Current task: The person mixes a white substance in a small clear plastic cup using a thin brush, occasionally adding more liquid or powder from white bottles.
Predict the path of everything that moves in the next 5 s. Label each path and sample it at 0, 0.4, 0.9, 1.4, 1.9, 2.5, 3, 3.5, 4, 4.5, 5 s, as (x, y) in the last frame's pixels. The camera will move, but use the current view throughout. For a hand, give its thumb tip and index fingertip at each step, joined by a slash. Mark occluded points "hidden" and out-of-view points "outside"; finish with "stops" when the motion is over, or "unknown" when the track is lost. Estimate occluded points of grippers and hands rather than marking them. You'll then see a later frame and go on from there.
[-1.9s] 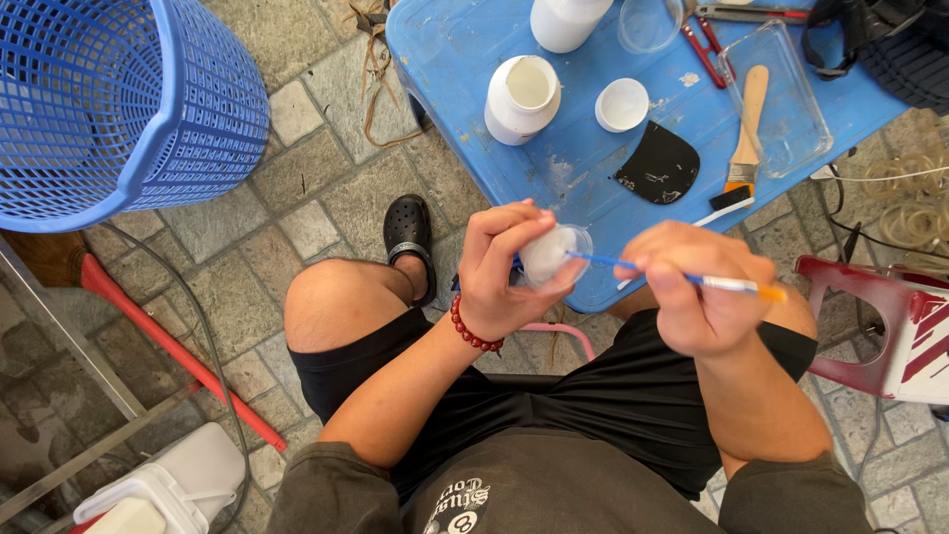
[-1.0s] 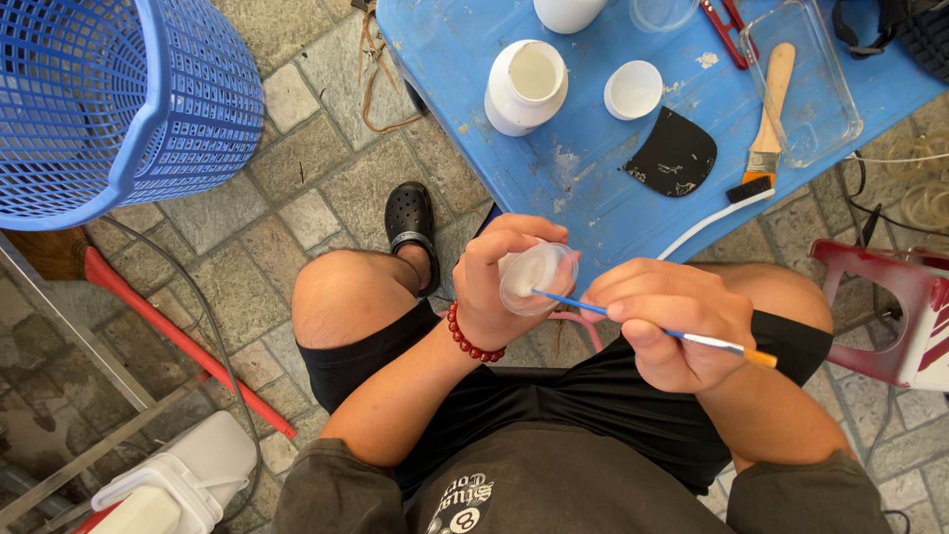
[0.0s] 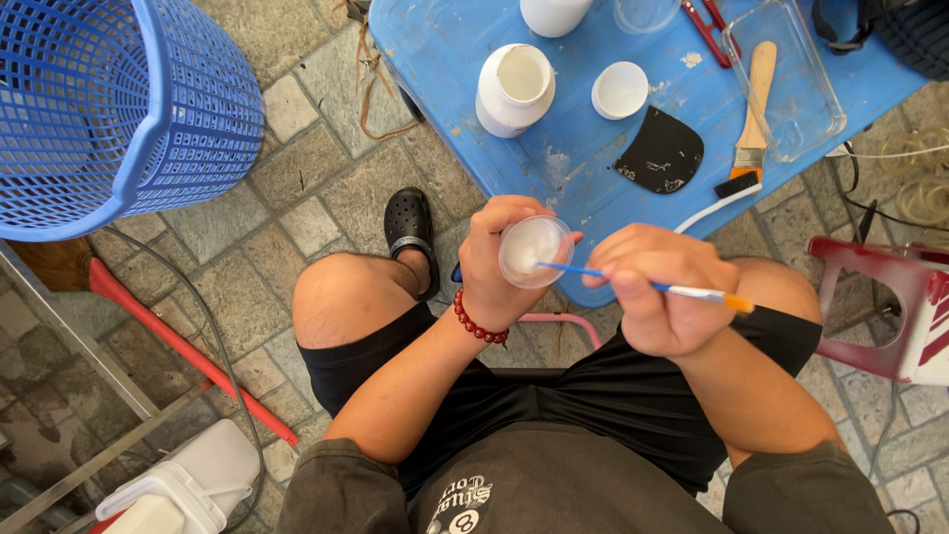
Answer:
small clear plastic cup: (535, 252) (546, 248) (540, 252) (545, 248) (550, 249) (547, 246) (540, 232) (529, 227) (521, 235) (520, 222) (525, 225)
thin blue paintbrush: (644, 283) (670, 276) (654, 286) (658, 282) (641, 281) (620, 257) (616, 216) (650, 216) (636, 244) (639, 247) (646, 241)
left hand: (580, 238)/(526, 211) (570, 245)/(542, 196) (585, 239)/(535, 211) (585, 230)/(543, 205) (583, 229)/(546, 209) (584, 238)/(543, 206) (564, 212)/(532, 195) (559, 213)/(521, 186) (558, 213)/(508, 197) (543, 211)/(509, 180) (546, 204)/(513, 181)
right hand: (622, 266)/(618, 266) (649, 250)/(644, 251) (628, 256)/(632, 260) (629, 260)/(630, 263) (611, 257)/(617, 265) (588, 238)/(597, 244) (592, 201)/(600, 207) (634, 200)/(625, 202) (619, 227)/(615, 229) (617, 225)/(614, 231) (629, 222)/(623, 224)

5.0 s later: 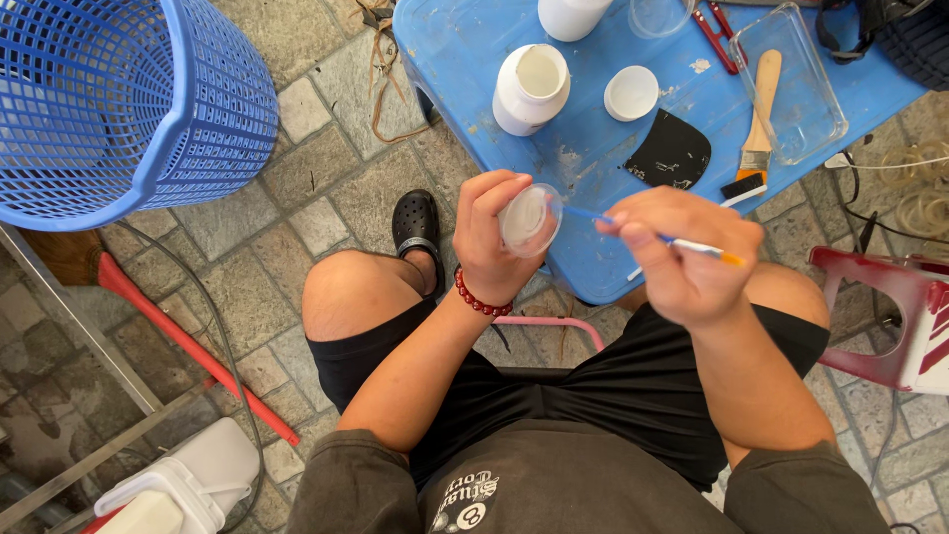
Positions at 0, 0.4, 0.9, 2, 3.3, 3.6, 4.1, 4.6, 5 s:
thin blue paintbrush: (647, 233) (640, 224) (655, 219) (637, 219) (622, 227) (620, 223) (616, 232) (614, 242) (657, 209)
left hand: (549, 201)/(519, 177) (555, 198)/(515, 176) (555, 209)/(532, 170) (563, 207)/(536, 167) (571, 213)/(535, 179) (567, 210)/(528, 176) (572, 209)/(531, 177) (567, 200)/(537, 168) (563, 210)/(542, 168)
right hand: (630, 215)/(624, 216) (627, 212)/(619, 210) (635, 206)/(622, 209) (621, 205)/(617, 210) (602, 221)/(601, 224) (603, 218)/(598, 217) (601, 220)/(596, 224) (596, 227)/(594, 233) (640, 192)/(625, 201)

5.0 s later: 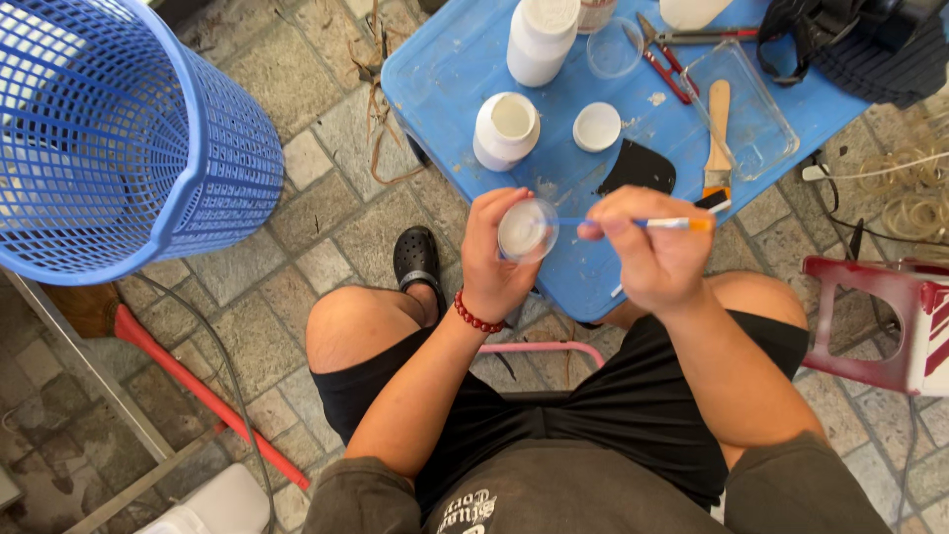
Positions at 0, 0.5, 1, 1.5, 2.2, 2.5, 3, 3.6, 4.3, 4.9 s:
thin blue paintbrush: (626, 223) (617, 235) (616, 231) (604, 228) (604, 255) (601, 241) (611, 232) (590, 271) (610, 253) (609, 254)
left hand: (546, 231)/(522, 194) (547, 230)/(507, 205) (551, 231)/(519, 202) (547, 228)/(508, 188) (547, 224)/(511, 202) (537, 216)/(498, 204) (532, 237)/(503, 195) (547, 222)/(500, 204) (546, 220)/(511, 195) (540, 234)/(515, 191)
right hand: (608, 208)/(597, 217) (598, 222)/(596, 224) (602, 221)/(597, 221) (590, 221)/(582, 223) (581, 243)/(578, 248) (587, 234)/(582, 236) (601, 221)/(588, 222) (567, 264)/(568, 266) (587, 243)/(581, 249) (589, 248)/(582, 244)

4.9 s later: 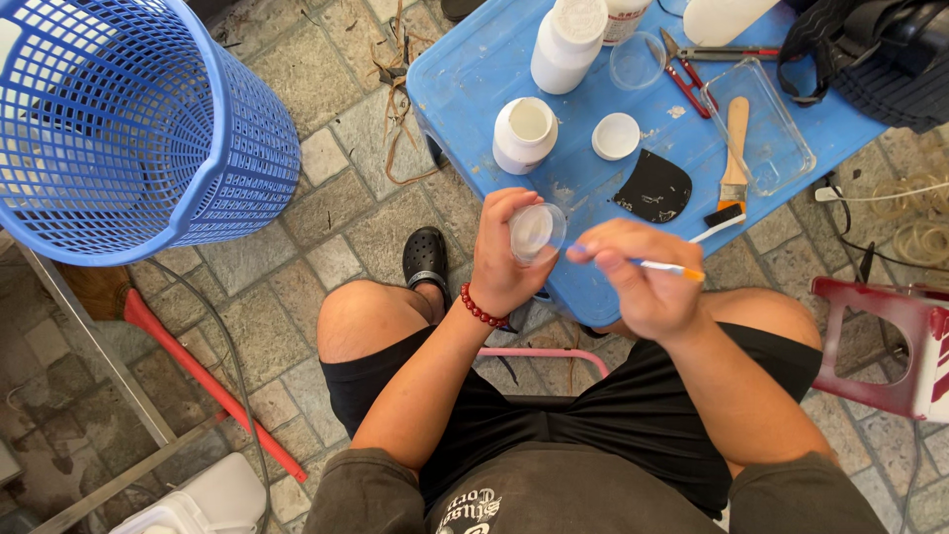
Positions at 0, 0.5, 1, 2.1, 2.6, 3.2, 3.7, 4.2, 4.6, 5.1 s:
small clear plastic cup: (535, 233) (528, 236) (538, 231) (550, 227) (552, 226) (556, 227) (552, 227) (562, 276) (564, 288) (551, 270)
thin blue paintbrush: (623, 260) (607, 265) (627, 245) (640, 213) (652, 191) (614, 211) (631, 200) (688, 266) (686, 276) (662, 273)
left hand: (552, 240)/(531, 196) (559, 225)/(525, 199) (557, 237)/(535, 194) (555, 251)/(537, 195) (558, 250)/(539, 196) (557, 249)/(544, 197) (556, 251)/(541, 198) (575, 300)/(548, 239) (578, 306)/(556, 246) (577, 277)/(535, 237)
right hand: (603, 253)/(596, 249) (584, 259)/(579, 255) (617, 234)/(609, 236) (629, 202)/(626, 207) (659, 168)/(648, 178) (591, 199)/(595, 205) (615, 188)/(613, 197) (663, 264)/(663, 254) (676, 286)/(668, 266) (621, 254)/(632, 252)

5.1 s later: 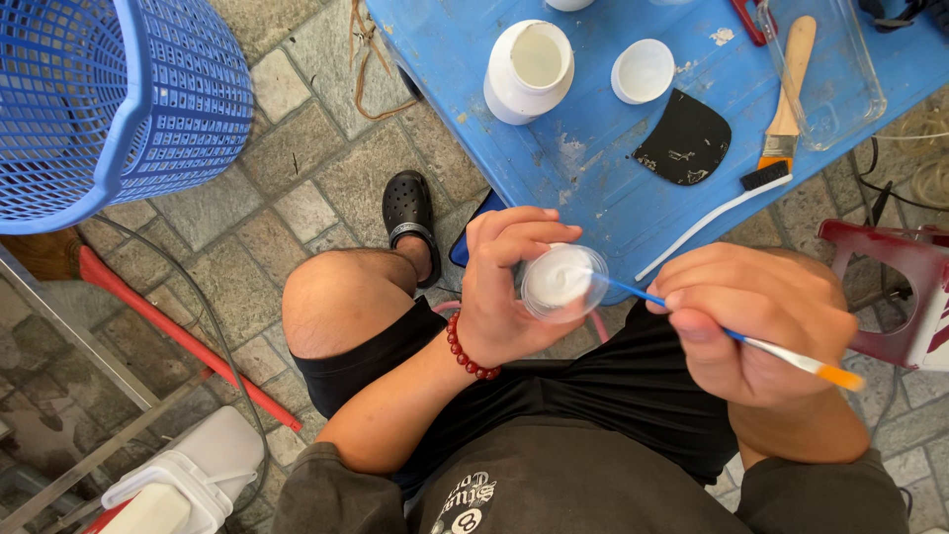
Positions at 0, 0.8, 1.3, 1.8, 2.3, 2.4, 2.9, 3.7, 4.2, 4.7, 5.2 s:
small clear plastic cup: (564, 282) (554, 267) (552, 244) (543, 248) (533, 243) (532, 241) (540, 223) (559, 191) (562, 205) stops
thin blue paintbrush: (719, 328) (684, 315) (712, 302) (684, 343) (674, 313) (693, 305) (707, 267) (675, 179) (681, 207) (653, 214) (653, 214)
white plastic bottle: (528, 73) (528, 73) (528, 73) (528, 73) (528, 73) (528, 73) (528, 73) (528, 73) (528, 73) (533, 64) (577, 86)
white bottle cap: (642, 71) (642, 71) (642, 71) (642, 71) (642, 71) (642, 71) (642, 71) (642, 71) (642, 71) (642, 71) (779, 31)
left hand: (594, 285)/(546, 247) (588, 263)/(563, 231) (584, 236)/(558, 209) (575, 223)/(551, 204) (568, 210)/(536, 198) (569, 213)/(529, 196) (568, 233)/(534, 181) (570, 215)/(538, 161) (530, 127)/(457, 18) (561, 104)/(524, 11) (587, 132)/(578, 24)
right hand: (664, 295)/(677, 287) (613, 261)/(634, 266) (622, 241)/(642, 244) (594, 272)/(616, 277) (615, 258)/(616, 260) (638, 248)/(627, 250) (648, 207)/(637, 211) (631, 132)/(621, 145) (639, 161)/(629, 135) (677, 132)/(717, 46) (751, 84)/outside

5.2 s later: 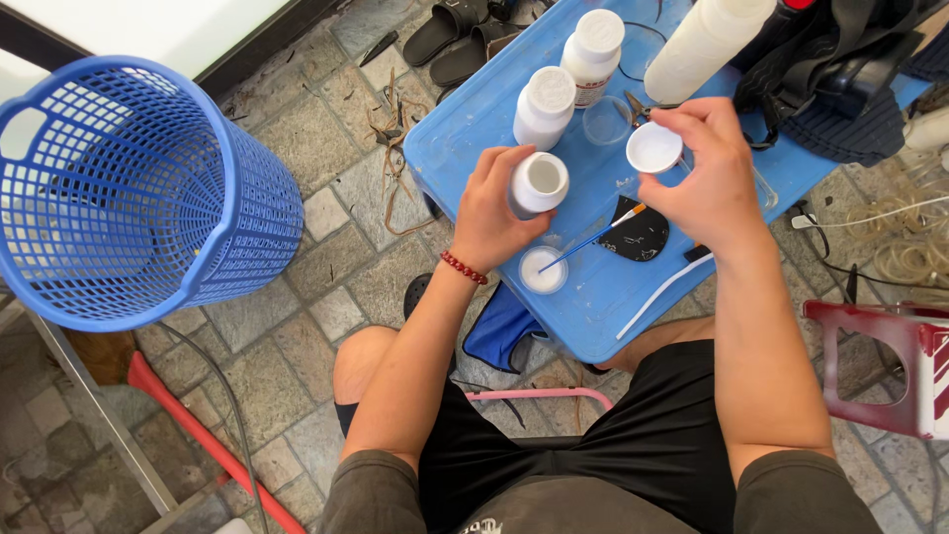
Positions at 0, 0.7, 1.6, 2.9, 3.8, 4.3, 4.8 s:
white plastic bottle: (537, 185) (562, 183) (559, 176) (577, 155) (596, 149) stops
white bottle cap: (654, 148) (577, 166) (568, 164) (592, 136) (609, 129) stops
white plastic bottle: (544, 108) (544, 108) (544, 108) (527, 108) (502, 356) (521, 378) (537, 358)
left hand: (548, 213)/(531, 149) (571, 209)/(566, 143) (566, 213)/(564, 143) (552, 139)/(500, 63) (532, 346)/(522, 274) (514, 394)/(524, 322) (527, 386)/(525, 316)
right hand: (643, 176)/(655, 115) (582, 195)/(554, 144) (564, 190)/(555, 145) (571, 165)/(578, 96) (497, 320)/(515, 275) (525, 368)/(532, 322) (562, 394)/(557, 331)

